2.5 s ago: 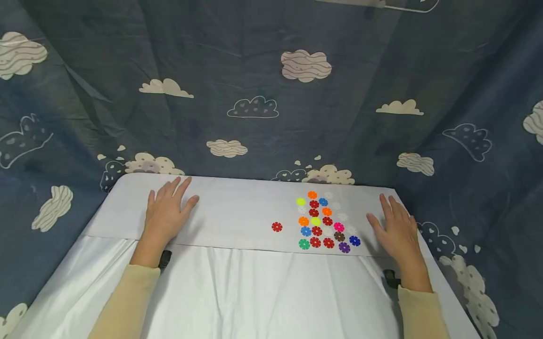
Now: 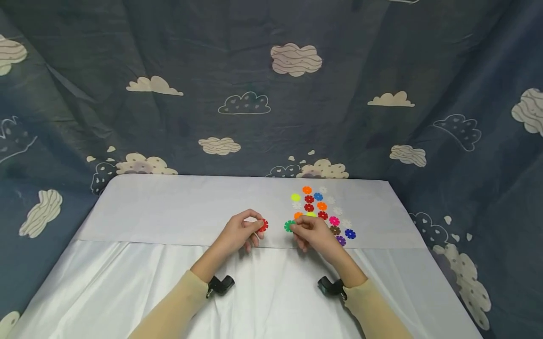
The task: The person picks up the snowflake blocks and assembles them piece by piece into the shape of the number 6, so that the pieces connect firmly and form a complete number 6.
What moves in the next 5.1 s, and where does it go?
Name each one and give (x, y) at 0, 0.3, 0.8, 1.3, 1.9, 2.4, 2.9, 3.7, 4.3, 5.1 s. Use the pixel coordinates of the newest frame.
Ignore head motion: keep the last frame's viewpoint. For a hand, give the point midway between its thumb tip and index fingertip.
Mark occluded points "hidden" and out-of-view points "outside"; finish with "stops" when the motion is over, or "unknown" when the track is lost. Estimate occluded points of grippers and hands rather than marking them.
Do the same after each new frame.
red snowflake block: (263, 225) (266, 226) (267, 230) (266, 238) (267, 235) (266, 237) (265, 233) (265, 235) hidden hidden
green snowflake block: (289, 226) (281, 223) (276, 228) (274, 235) (275, 233) (274, 234) (276, 231) (274, 233) (274, 235) (276, 237)
left hand: (273, 222) (274, 224) (276, 228) (276, 233) (276, 232) (277, 234) (274, 231) (276, 229) (283, 228) (283, 237)
right hand: (297, 227) (287, 224) (284, 229) (282, 236) (283, 235) (283, 237) (286, 233) (282, 237) (282, 231) (309, 227)

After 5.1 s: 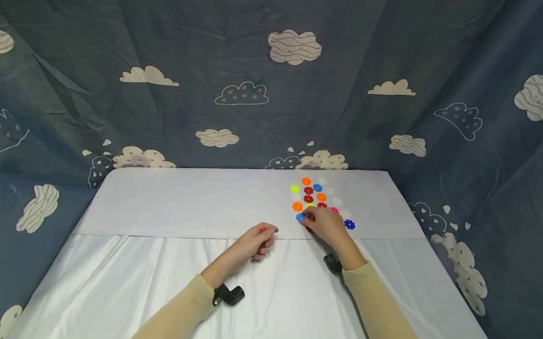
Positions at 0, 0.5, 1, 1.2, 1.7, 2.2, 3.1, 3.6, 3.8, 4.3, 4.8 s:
red snowflake block: hidden (266, 233) (261, 230) (262, 231) (268, 245) stops
green snowflake block: (276, 230) (272, 227) (272, 231) (272, 233) (272, 238) (270, 237) stops
light blue snowflake block: (300, 218) (285, 221) (277, 227) (276, 227) (276, 228) (274, 228) stops
orange snowflake block: (297, 206) (297, 206) (297, 206) (297, 206) (297, 206) (297, 206) (281, 222) stops
right hand: (308, 219) (294, 217) (285, 223) (284, 223) (283, 221) (305, 204) (289, 223) stops

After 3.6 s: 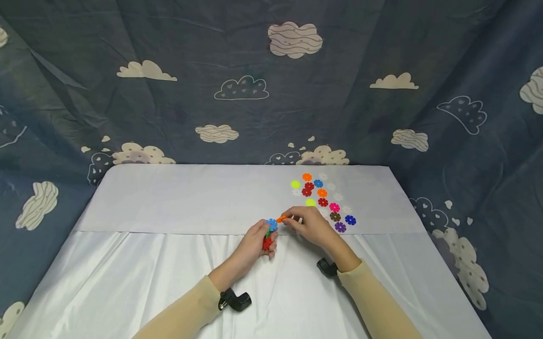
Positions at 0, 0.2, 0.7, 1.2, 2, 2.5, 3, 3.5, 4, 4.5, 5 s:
red snowflake block: (313, 213) (313, 213) (313, 213) (313, 213) (313, 213) (313, 213) (313, 214) (313, 214) (313, 215) (283, 217) (283, 219)
right hand: (289, 220) (289, 221) (289, 221) (288, 223) (286, 223) (285, 225) (287, 220) (309, 204) (321, 214) (293, 216) (290, 218)

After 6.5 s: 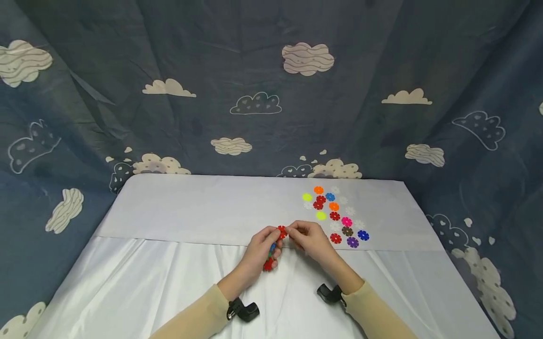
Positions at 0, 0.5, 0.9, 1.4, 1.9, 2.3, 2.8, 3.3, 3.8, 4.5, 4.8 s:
red snowflake block: (282, 232) (279, 230) (279, 231) (278, 230) (280, 231) (277, 229) (277, 232) (276, 234) (270, 229) stops
yellow snowflake block: (321, 216) (321, 216) (320, 218) (292, 222) (288, 224) (289, 226) (287, 228) (285, 231) stops
red snowflake block: (322, 238) (322, 238) (322, 238) (322, 238) (322, 238) (322, 238) (322, 238) (322, 238) (322, 238) (301, 226) (290, 229)
right hand: (295, 230) (328, 215) (329, 218) (301, 224) (298, 224) (297, 227) (295, 230) (294, 232) (330, 221) (311, 229) (300, 230)

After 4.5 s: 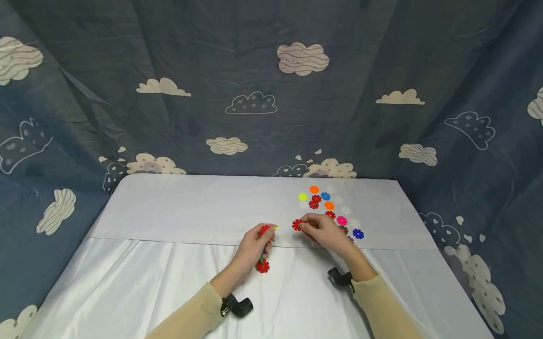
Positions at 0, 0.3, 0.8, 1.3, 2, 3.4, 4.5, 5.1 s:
red snowflake block: (263, 266) (263, 267) (263, 269) (264, 267) (268, 271) (271, 270) (276, 274) (281, 273)
green snowflake block: (262, 258) (263, 259) (262, 259) (262, 259) (264, 262) (265, 263) (268, 268) (273, 269)
light blue snowflake block: hidden hidden hidden (260, 250) (261, 254) (260, 256) (262, 261) (265, 263)
orange snowflake block: hidden hidden hidden (263, 241) (264, 243) (260, 247) (261, 252) (263, 253)
red snowflake block: (264, 230) (266, 230) (266, 232) (265, 233) (265, 236) (262, 241) (264, 245) (265, 246)
yellow snowflake block: (275, 227) (277, 229) (277, 231) (274, 229) (274, 231) hidden (268, 236) (268, 236)
red snowflake block: (297, 225) (286, 228) (283, 231) (282, 227) (281, 227) (273, 225) stops
red snowflake block: (331, 237) (331, 237) (331, 237) (331, 237) (331, 237) (314, 222) (285, 229) (282, 228)
right hand: (306, 228) (295, 229) (291, 230) (294, 227) (292, 226) (319, 227) (291, 231) (289, 229)

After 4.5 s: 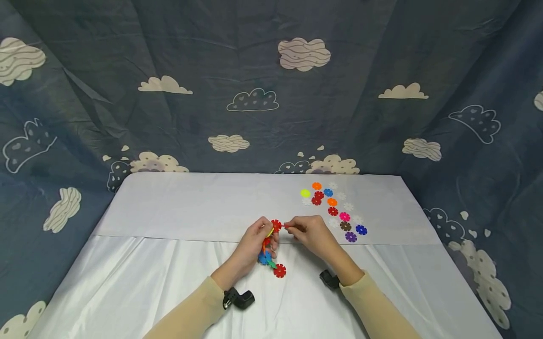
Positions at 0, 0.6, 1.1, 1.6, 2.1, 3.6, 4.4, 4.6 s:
red snowflake block: (279, 270) (284, 269) (277, 272) (277, 272) (277, 273) (281, 276) (297, 268) (298, 269)
green snowflake block: (271, 265) (276, 265) (270, 267) (269, 267) (269, 267) (274, 270) (287, 268) (289, 269)
light blue snowflake block: (265, 258) (268, 260) (263, 260) (263, 261) (262, 260) (266, 264) (279, 268) (280, 268)
orange snowflake block: (264, 249) (266, 250) hidden hidden hidden (265, 255) (271, 261) (273, 262)
red snowflake block: (266, 242) (268, 243) hidden hidden hidden (268, 250) (267, 256) (267, 257)
red snowflake block: (288, 226) (285, 225) (282, 226) (281, 226) (281, 226) (281, 228) (266, 231) (271, 237)
white snowflake block: (333, 222) (333, 222) (333, 222) (332, 224) (293, 225) (288, 229) (277, 224) (279, 225)

